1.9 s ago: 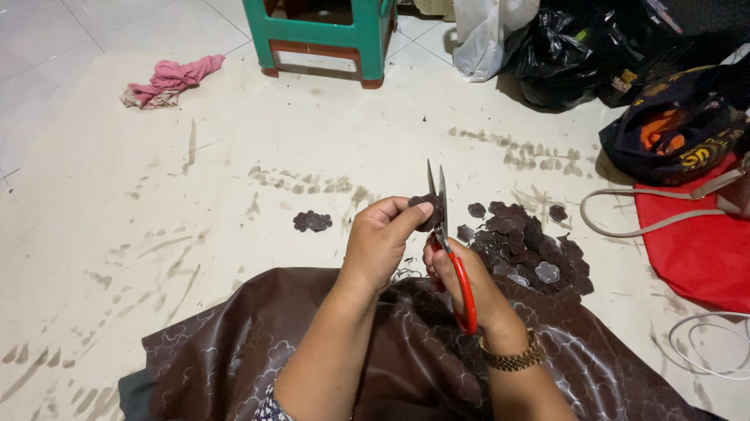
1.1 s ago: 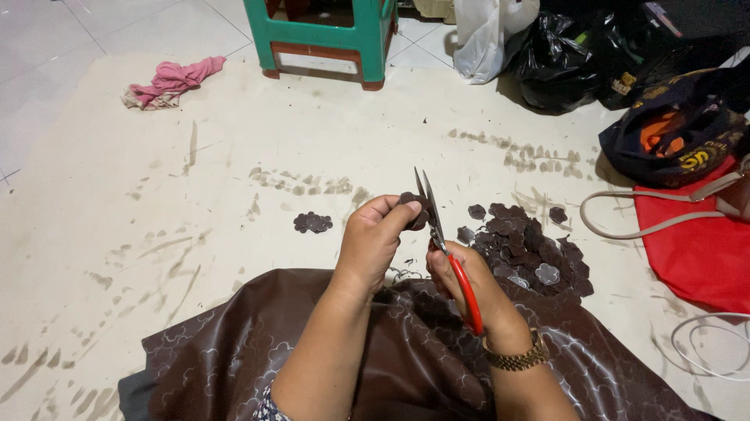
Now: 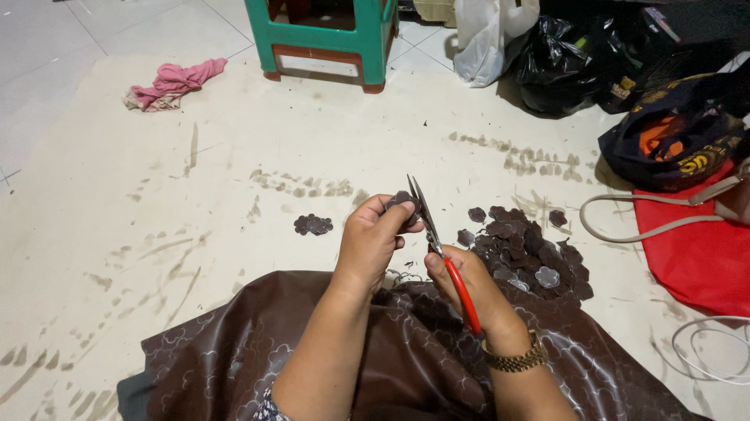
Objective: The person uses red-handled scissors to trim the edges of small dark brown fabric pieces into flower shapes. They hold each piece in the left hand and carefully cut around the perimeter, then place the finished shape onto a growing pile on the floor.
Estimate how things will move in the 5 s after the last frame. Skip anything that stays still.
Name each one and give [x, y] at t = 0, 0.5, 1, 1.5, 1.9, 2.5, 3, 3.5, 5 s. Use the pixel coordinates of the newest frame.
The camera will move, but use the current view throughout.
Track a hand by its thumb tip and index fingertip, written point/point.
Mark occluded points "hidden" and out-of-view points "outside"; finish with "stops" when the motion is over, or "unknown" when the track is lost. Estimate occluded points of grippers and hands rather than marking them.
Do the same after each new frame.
left hand: [406, 203]/[410, 206] [404, 200]/[404, 199] [414, 207]/[415, 207] [412, 206]/[410, 204] [409, 206]/[403, 198] [412, 213]/[397, 199] [407, 214]/[391, 200] stops

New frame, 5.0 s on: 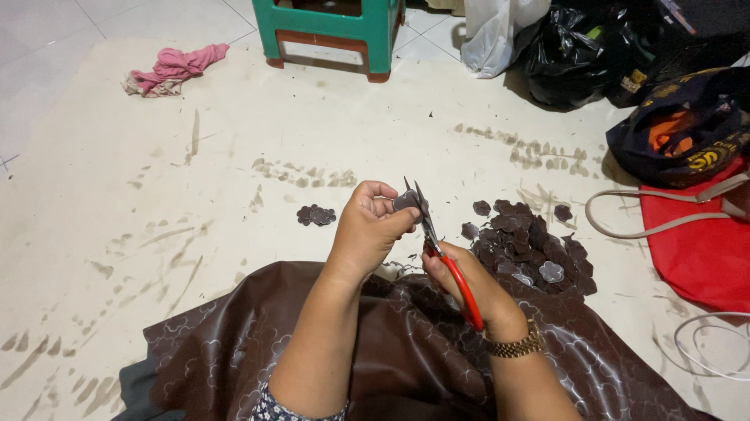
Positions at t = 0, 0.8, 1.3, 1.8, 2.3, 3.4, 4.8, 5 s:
small dark brown fabric piece: [407, 203] [417, 207] [411, 212] [408, 213] [412, 211] [427, 209] [409, 213] [405, 211]
left hand: [413, 211]/[396, 195] [420, 212]/[422, 210] [413, 220]/[413, 216] [410, 220]/[409, 221] [412, 218]/[413, 222] [429, 213]/[425, 221] [411, 208]/[412, 214] [405, 206]/[408, 209]
right hand: [427, 259]/[432, 274] [435, 261]/[428, 273] [435, 269]/[421, 276] [427, 270]/[431, 276] [432, 266]/[427, 272] [437, 244]/[430, 266] [427, 251]/[428, 274] [427, 248]/[432, 275]

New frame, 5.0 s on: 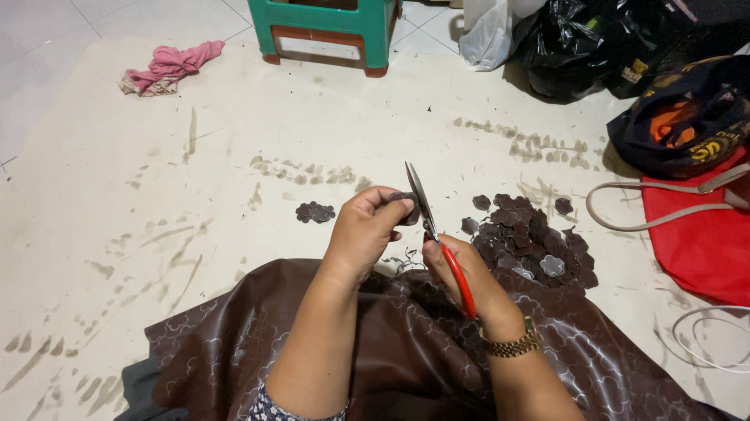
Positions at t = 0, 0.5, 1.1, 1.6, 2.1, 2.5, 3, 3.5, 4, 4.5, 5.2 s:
left hand: [407, 201]/[409, 204] [408, 204]/[411, 210] [410, 204]/[412, 210] [408, 201]/[408, 203] [410, 207]/[409, 212] [409, 205]/[410, 210] [408, 207]/[409, 211] [405, 206]/[404, 212] [407, 203]/[410, 198] [410, 205]/[403, 187] [413, 204]/[404, 188]
right hand: [429, 244]/[434, 271] [424, 253]/[423, 266] [425, 248]/[425, 267] [429, 248]/[430, 267] [424, 255]/[427, 270] [426, 253]/[428, 270] [430, 253]/[427, 274] [431, 251]/[431, 277] [431, 251]/[428, 264] [425, 257]/[418, 263] [426, 251]/[423, 268]

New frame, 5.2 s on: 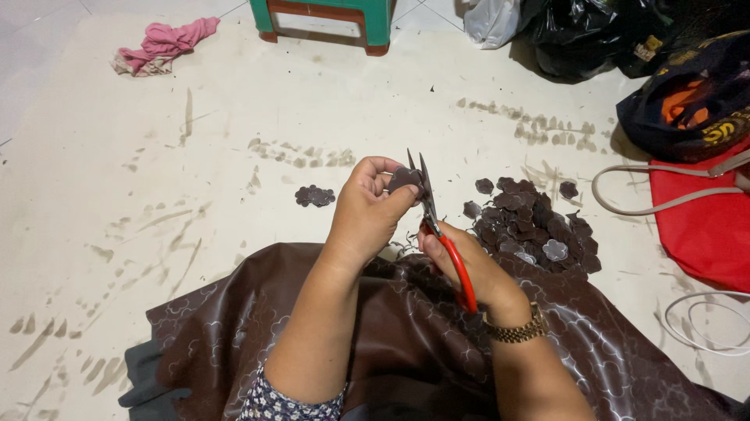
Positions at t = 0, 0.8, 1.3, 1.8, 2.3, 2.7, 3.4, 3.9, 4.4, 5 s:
small dark brown fabric piece: [405, 182] [403, 179] [400, 181] [413, 169] [419, 173] [417, 174] [414, 173] [416, 174] [417, 174] [411, 176]
left hand: [414, 187]/[406, 170] [410, 185]/[398, 167] [409, 185]/[400, 168] [421, 182]/[416, 178] [425, 187]/[427, 192] [423, 185]/[426, 189] [419, 184]/[421, 193] [419, 187]/[422, 198] [421, 183]/[424, 194] [411, 189]/[416, 199]

